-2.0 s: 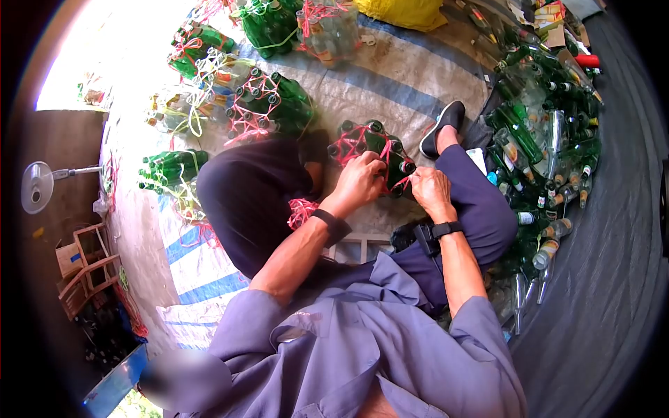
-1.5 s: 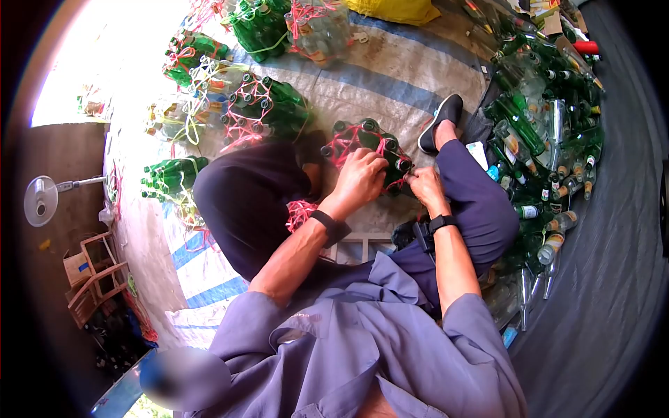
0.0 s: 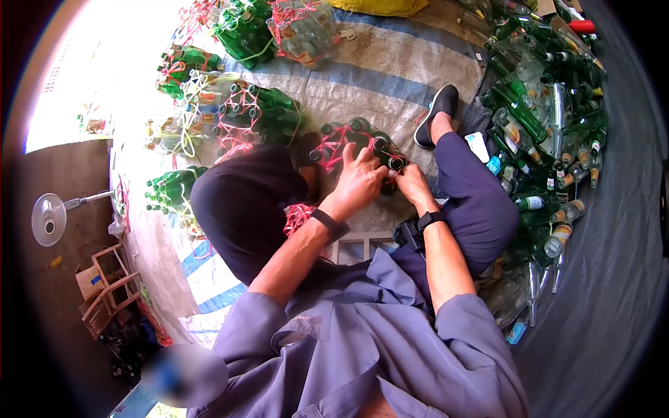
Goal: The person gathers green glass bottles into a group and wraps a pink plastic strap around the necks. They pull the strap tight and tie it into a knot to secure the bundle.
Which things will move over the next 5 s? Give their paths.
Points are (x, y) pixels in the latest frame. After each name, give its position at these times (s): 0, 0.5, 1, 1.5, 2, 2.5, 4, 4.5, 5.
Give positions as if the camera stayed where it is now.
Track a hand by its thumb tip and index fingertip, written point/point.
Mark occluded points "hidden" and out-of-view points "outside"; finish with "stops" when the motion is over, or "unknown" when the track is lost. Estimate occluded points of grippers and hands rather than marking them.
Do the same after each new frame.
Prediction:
left hand: (380, 174)/(382, 174) (372, 173)/(371, 172) (370, 171)/(369, 171) (367, 173)/(367, 170) (359, 168)/(357, 163) (360, 164)/(361, 158) (358, 161)/(365, 154) (364, 171)/(369, 153) (352, 171)/(344, 149)
right hand: (391, 169)/(394, 168) (397, 170)/(402, 173) (396, 173)/(398, 176) (399, 170)/(398, 181) (397, 171)/(400, 176) (398, 171)/(399, 176) (400, 180)/(399, 186) (399, 178)/(400, 187) (396, 173)/(399, 175)

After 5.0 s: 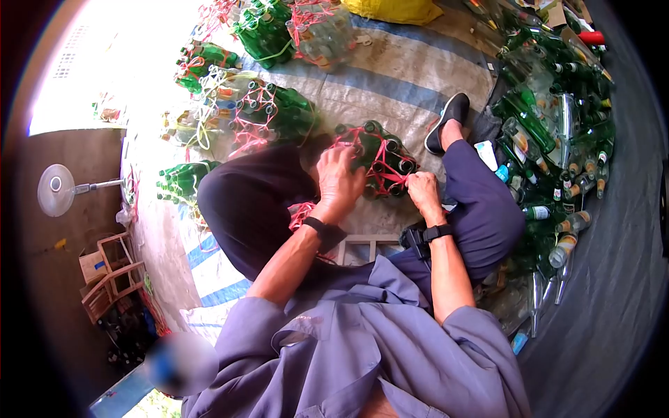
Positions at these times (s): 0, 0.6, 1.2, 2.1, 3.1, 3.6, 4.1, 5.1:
pink plastic strap: (385, 170) (382, 170) (376, 165) (368, 179) (368, 175) (363, 177) (361, 171) (370, 170)
left hand: (363, 170)/(357, 148) (340, 157)/(321, 138) (370, 124)/(360, 100) (364, 190)/(368, 203) (368, 191)/(373, 199) (367, 192)/(374, 199) (368, 195)/(372, 204) (359, 191)/(361, 150)
right hand: (405, 176)/(409, 178) (403, 179)/(405, 184) (377, 189)/(382, 196) (374, 193)/(374, 200) (376, 188)/(380, 197) (371, 189)/(368, 191) stops

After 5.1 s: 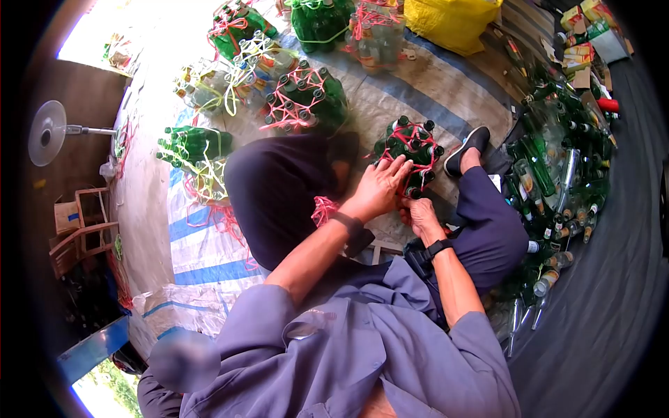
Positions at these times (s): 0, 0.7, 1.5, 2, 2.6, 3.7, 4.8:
left hand: (397, 196)/(410, 158) (400, 186)/(410, 158) (401, 189)/(401, 184) (403, 185)/(402, 182) (405, 184)/(403, 182) (396, 181)/(397, 178) (391, 147)/(392, 144)
right hand: (402, 196)/(400, 198) (399, 202)/(399, 205) (400, 200)/(399, 206) (395, 197)/(395, 204) (392, 201)/(390, 203) (391, 196)/(389, 201) (410, 177)/(409, 176)

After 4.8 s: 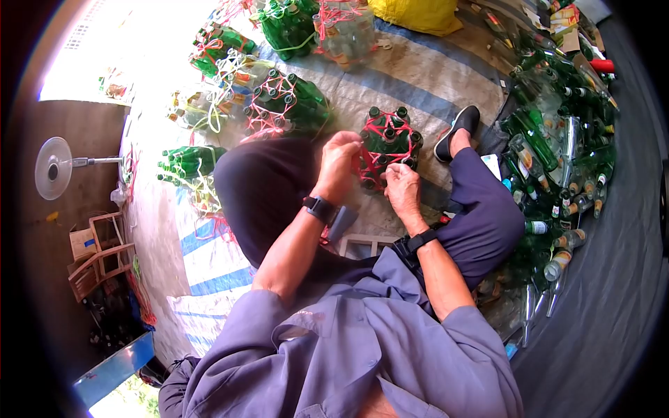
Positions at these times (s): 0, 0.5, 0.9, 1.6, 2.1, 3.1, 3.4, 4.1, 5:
pink plastic strap: (383, 160) (397, 153) (393, 160) (399, 166) (400, 166) (389, 170) (389, 168) (397, 159) (396, 157)
left hand: (358, 140)/(359, 137) (391, 144)/(392, 138) (386, 187)/(387, 180) (387, 181)/(388, 180) (387, 176)/(388, 168) (370, 188)/(362, 177) (372, 178)/(363, 180) (409, 179)/(410, 171) (409, 174)/(409, 175)
right hand: (386, 168)/(386, 167) (400, 152)/(391, 161) (415, 146)/(404, 155) (434, 157)/(425, 158) (427, 159)/(424, 158) (423, 162)/(420, 162) (422, 162)/(420, 162) (430, 157)/(425, 156) (424, 169)/(422, 163)

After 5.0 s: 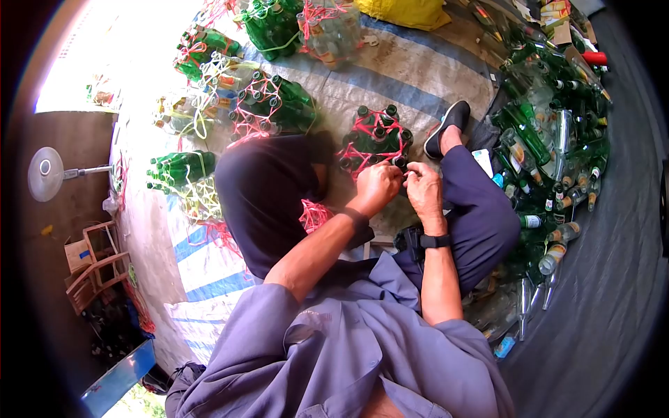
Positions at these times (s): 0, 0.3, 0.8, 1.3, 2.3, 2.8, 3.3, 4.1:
left hand: (399, 174)/(399, 176) (399, 172)/(398, 172) (396, 178)/(395, 170) (397, 180)/(395, 170) (390, 166)/(389, 163) stops
right hand: (414, 169)/(412, 162) (404, 173)/(405, 166) (406, 168)/(408, 168) (408, 167)/(409, 166) (406, 168)/(406, 167) (409, 170)/(406, 164) (398, 170)/(395, 172) (392, 172)/(392, 175)

